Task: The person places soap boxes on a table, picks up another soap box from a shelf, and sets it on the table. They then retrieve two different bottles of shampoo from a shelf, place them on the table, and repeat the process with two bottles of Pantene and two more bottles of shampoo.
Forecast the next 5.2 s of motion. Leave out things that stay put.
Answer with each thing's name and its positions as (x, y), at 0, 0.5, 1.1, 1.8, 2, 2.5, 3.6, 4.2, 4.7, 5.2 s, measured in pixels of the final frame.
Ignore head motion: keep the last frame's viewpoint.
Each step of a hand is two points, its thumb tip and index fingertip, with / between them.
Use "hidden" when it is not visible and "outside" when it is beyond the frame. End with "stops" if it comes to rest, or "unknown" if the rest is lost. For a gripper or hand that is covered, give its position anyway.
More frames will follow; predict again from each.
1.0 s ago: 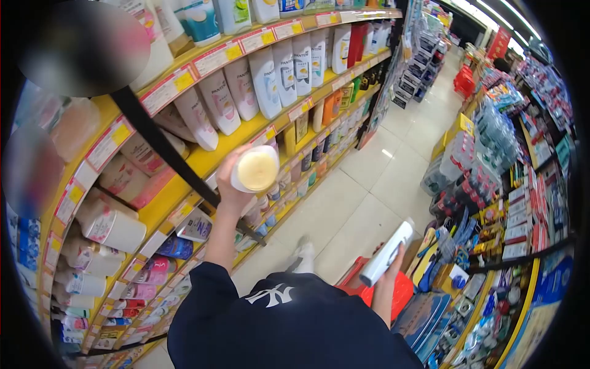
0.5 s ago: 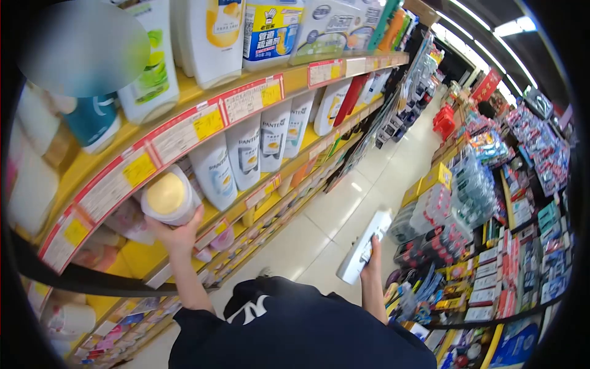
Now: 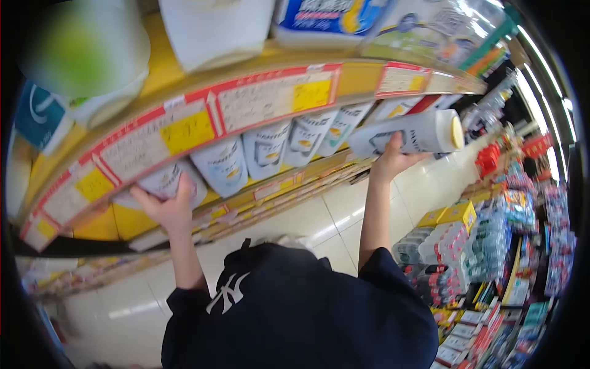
Pantene bottle with dark gray label: (406, 137) (388, 119) (370, 108) (365, 111) (365, 111) (365, 111) hidden hidden hidden hidden
left hand: (181, 175)/(137, 168) (184, 169)/(131, 179) (180, 171)/(135, 176) (294, 247)/(288, 242) (274, 292)/(272, 294) (264, 308)/(261, 307) (176, 355)/(178, 353) (138, 346)/(140, 344) (96, 342)/(98, 340) (74, 330)/(74, 327)
right hand: (395, 132)/(433, 138) (374, 117)/(406, 111) (358, 110)/(382, 96) (337, 224)/(331, 214) (322, 225)/(319, 218) (282, 256)/(282, 252) (54, 308)/(48, 303) unknown

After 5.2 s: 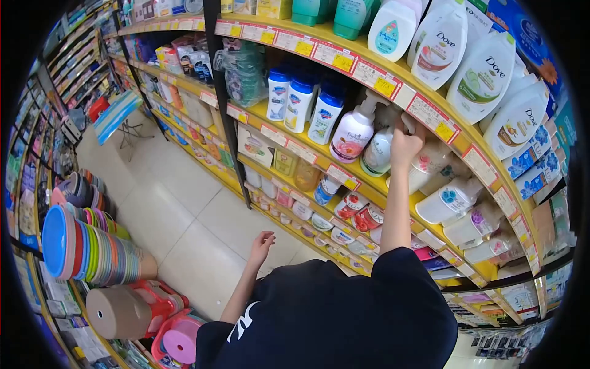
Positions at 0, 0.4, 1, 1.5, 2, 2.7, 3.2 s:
blue-capped Safeguard bottle with yellow label: (298, 105) (298, 105) (298, 105) (301, 109) (285, 125) (188, 201) (157, 179)
blue-capped Safeguard bottle with green label: (324, 116) (324, 116) (322, 124) (324, 127) (317, 128) (214, 183) (166, 160)
left hand: (272, 237)/(273, 234) (267, 227)/(268, 223) (269, 149)/(266, 133) (303, 98)/(304, 76) (284, 123)/(286, 102) (154, 165)/(157, 162) (134, 151)/(133, 154)
right hand: (400, 118)/(410, 113) (383, 129)/(400, 118) (319, 114)/(324, 97) (324, 125)/(328, 104) (312, 128)/(312, 104) (184, 151)/(181, 149) (141, 142)/(141, 143)

